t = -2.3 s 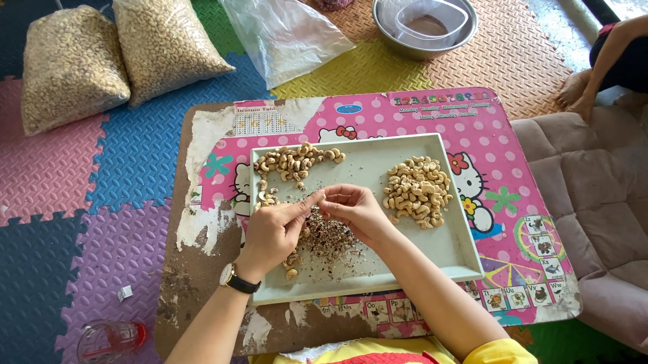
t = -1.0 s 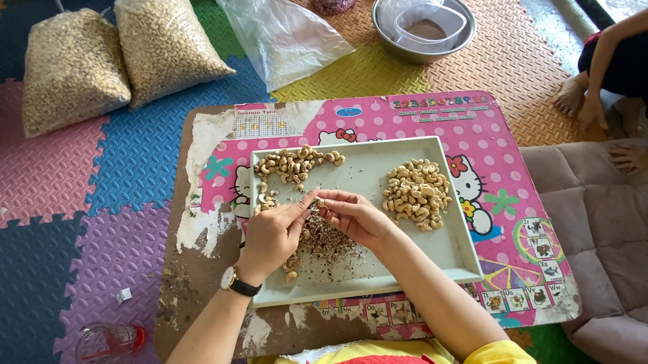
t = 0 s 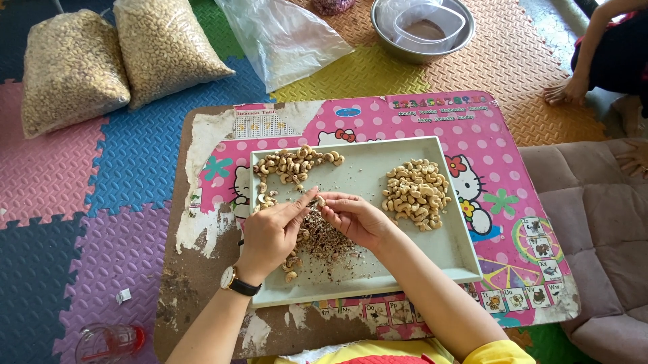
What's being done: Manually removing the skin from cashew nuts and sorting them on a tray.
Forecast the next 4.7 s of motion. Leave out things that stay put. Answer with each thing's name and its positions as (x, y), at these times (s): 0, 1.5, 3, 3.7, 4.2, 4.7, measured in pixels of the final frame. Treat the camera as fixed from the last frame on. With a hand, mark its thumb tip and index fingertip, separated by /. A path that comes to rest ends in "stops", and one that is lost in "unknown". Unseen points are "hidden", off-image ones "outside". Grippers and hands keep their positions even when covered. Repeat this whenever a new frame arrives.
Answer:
small black-handled peeling knife: (282, 221) (300, 214) (261, 195) (265, 203) (259, 200) (306, 236)
cashew nut: hidden hidden hidden hidden (364, 180) (340, 210)
left hand: (308, 208)/(319, 190) (316, 212)/(311, 213) (270, 192)/(268, 182) (279, 197)/(274, 197) (278, 193)/(278, 192) (326, 224)/(335, 197)
right hand: (333, 203)/(321, 195) (326, 214)/(328, 211) (381, 186)/(378, 181) (312, 186)/(310, 181) (363, 192)/(362, 178) (349, 217)/(339, 205)

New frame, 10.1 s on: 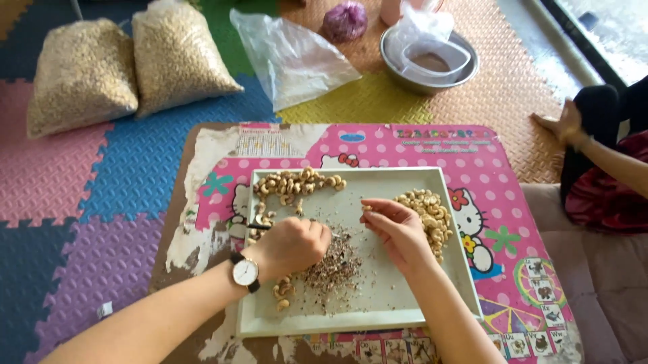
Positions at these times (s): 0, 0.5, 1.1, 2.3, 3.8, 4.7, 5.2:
small black-handled peeling knife: (265, 227) (273, 272) (270, 277) (272, 275) (264, 273) (271, 274) (272, 274)
cashew nut: (367, 208) (319, 245) (315, 261) (318, 252) (315, 252) (317, 251) (321, 257)
left hand: (319, 234)/(318, 230) (294, 268)/(316, 237) (292, 276)/(317, 245) (295, 272)/(315, 238) (290, 261)/(310, 237) (292, 267)/(315, 235) (299, 270)/(320, 237)
right hand: (367, 216)/(366, 201) (321, 253)/(321, 244) (324, 262)/(313, 255) (323, 260)/(316, 245) (323, 254)/(315, 248) (324, 255)/(314, 245) (326, 251)/(316, 250)

